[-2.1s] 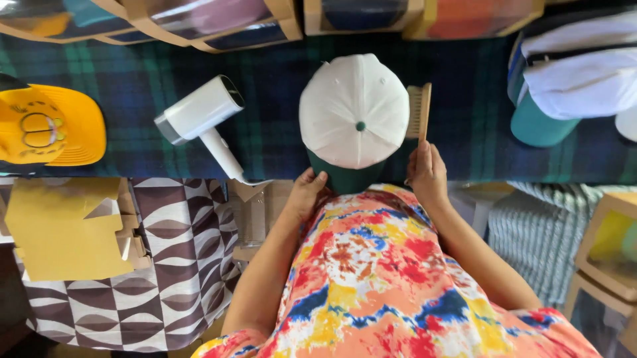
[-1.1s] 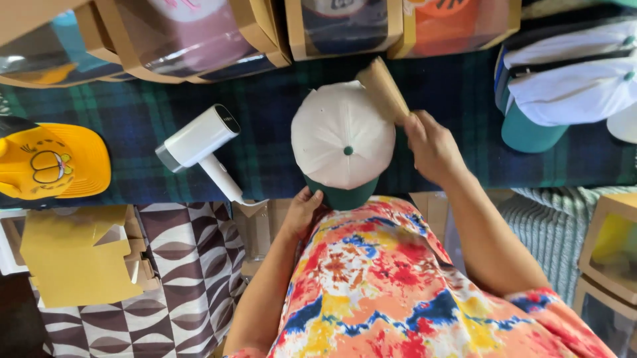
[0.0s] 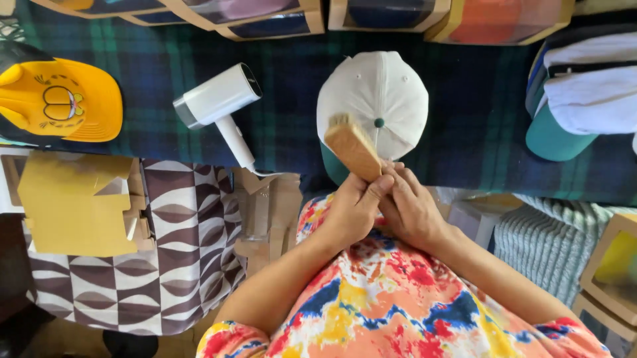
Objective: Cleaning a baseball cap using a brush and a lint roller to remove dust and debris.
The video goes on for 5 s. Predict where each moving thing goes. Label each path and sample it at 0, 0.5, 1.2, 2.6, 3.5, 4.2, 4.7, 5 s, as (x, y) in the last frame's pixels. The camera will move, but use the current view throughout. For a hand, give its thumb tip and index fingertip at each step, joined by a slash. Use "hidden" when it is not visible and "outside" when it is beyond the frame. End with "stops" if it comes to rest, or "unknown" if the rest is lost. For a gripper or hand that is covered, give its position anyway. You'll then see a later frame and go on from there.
white baseball cap with green brim: (373, 114) (361, 121) (354, 121) (358, 112) (356, 119) (365, 117) (367, 124) (365, 123)
wooden brush: (356, 151) (318, 132) (286, 149) (365, 168) (295, 126) (366, 98) (426, 57) (415, 63)
left hand: (391, 174)/(394, 176) (309, 152)/(323, 173) (291, 170)/(298, 178) (330, 177)/(320, 174) (290, 120)/(286, 138) (325, 154)/(314, 139) (337, 170)/(329, 163) (336, 172)/(328, 167)
right hand: (378, 190)/(381, 166) (410, 102)/(412, 93) (382, 85)/(388, 70) (394, 83)/(395, 68) (398, 84)/(396, 73) (392, 153)/(391, 114) (442, 88)/(440, 80) (427, 111)/(422, 97)

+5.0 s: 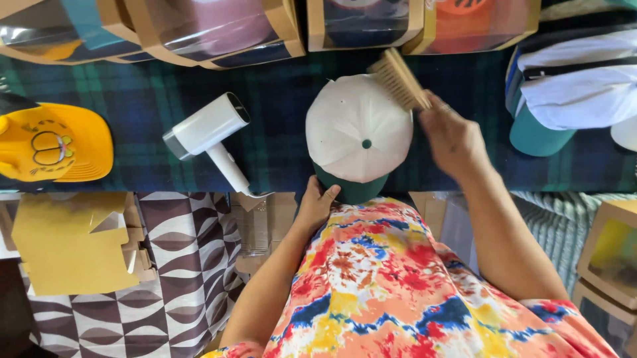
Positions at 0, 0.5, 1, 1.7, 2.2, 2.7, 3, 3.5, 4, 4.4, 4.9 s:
white baseball cap with green brim: (359, 137) (374, 136) (366, 141) (359, 137) (288, 118) (379, 136) (417, 134) (406, 137) (418, 152) (416, 143) (418, 146)
wooden brush: (403, 82) (434, 149) (461, 122) (466, 118) (466, 118) (466, 118) (466, 118) (466, 118) (475, 104) (406, 166) (384, 159)
left hand: (335, 186)/(326, 181) (345, 146)/(339, 116) (336, 147)/(336, 118) (311, 140)/(306, 126) (239, 117)/(244, 106) (310, 136)/(313, 119) (350, 130)/(365, 131) (350, 151)/(343, 143) (361, 154)/(351, 147) (376, 171)/(352, 144) (380, 165)/(370, 146)
right hand: (419, 126)/(413, 111) (433, 175)/(430, 180) (455, 155)/(463, 150) (415, 104)/(388, 109) (326, 82)/(332, 72) (431, 106)/(428, 78) (484, 112)/(473, 94) (466, 120)/(473, 96) (476, 138)/(478, 130) (431, 184)/(435, 192) (404, 157)/(410, 159)

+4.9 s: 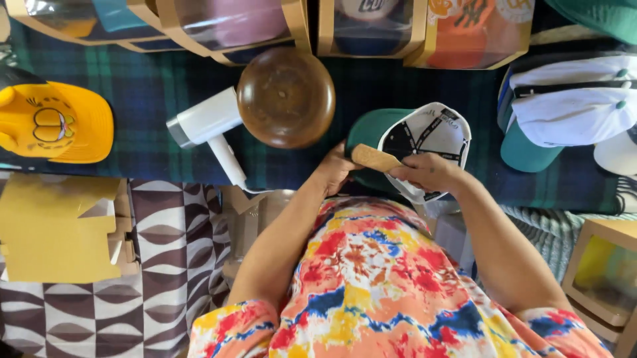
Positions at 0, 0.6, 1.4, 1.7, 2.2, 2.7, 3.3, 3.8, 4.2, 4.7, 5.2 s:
white baseball cap with green brim: (413, 147) (415, 154) (423, 146) (420, 153) (415, 155) (423, 146) (418, 150) (417, 151) (421, 150) (423, 152) (429, 143)
wooden brush: (379, 160) (403, 97) (382, 163) (396, 154) (420, 114) (388, 161) (408, 123) (400, 105) (404, 105) (393, 116) (386, 152)
left hand: (375, 164)/(367, 147) (383, 167)/(372, 143) (376, 168)/(367, 148) (375, 169)/(368, 150) (379, 170)/(373, 150) (379, 162)/(371, 145) (378, 162)/(371, 140) (386, 166)/(373, 144) (388, 167)/(375, 145) (383, 169)/(372, 148) (390, 166)/(381, 146)
right hand: (399, 159)/(404, 162) (401, 125)/(409, 144) (402, 158)/(413, 167) (406, 163)/(419, 166) (414, 143)/(422, 149) (406, 158)/(420, 164) (414, 143)/(425, 153) (408, 131)/(421, 141) (410, 129)/(419, 143) (408, 132)/(416, 139) (404, 153)/(417, 159)

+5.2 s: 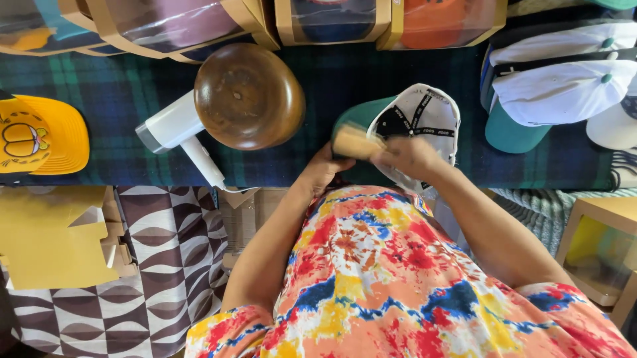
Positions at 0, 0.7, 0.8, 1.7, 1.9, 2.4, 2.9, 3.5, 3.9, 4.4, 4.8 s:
white baseball cap with green brim: (403, 134) (398, 147) (398, 148) (398, 146) (399, 149) (410, 135) (402, 138) (403, 138) (412, 135) (401, 141) (412, 138)
wooden brush: (361, 145) (371, 131) (414, 85) (407, 100) (384, 126) (357, 141) (387, 89) (383, 88) (356, 154) (391, 92) (366, 149)
right hand: (379, 146)/(395, 150) (385, 143)/(399, 144) (398, 117)/(407, 122) (397, 129)/(410, 141) (399, 142)/(406, 147) (378, 140)/(398, 143) (387, 118)/(403, 129) (387, 119)/(405, 130) (377, 147)/(394, 147) (393, 124)/(409, 133) (383, 150)/(404, 152)

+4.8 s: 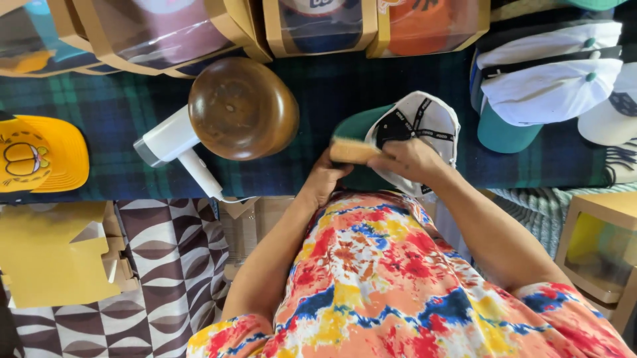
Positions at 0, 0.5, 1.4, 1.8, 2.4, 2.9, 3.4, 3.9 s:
white baseball cap with green brim: (403, 139) (394, 142) (379, 100) (370, 101) (367, 103) (366, 105) (362, 103) (371, 103)
wooden brush: (358, 152) (371, 129) (382, 164) (383, 162) (381, 161) (402, 138) (421, 141) (382, 175)
left hand: (354, 162)/(346, 145) (352, 140)/(350, 136) (354, 134)/(350, 134) (352, 136)/(345, 142) (355, 142)/(354, 154) (361, 156)/(357, 162) (352, 154)/(352, 157) (353, 156)/(349, 163)
right hand: (375, 153)/(396, 154) (387, 143)/(413, 149) (398, 171)/(413, 178) (398, 174)/(413, 178) (398, 167)/(414, 174) (403, 157)/(417, 170) (415, 163)/(431, 174) (403, 179)/(424, 185)

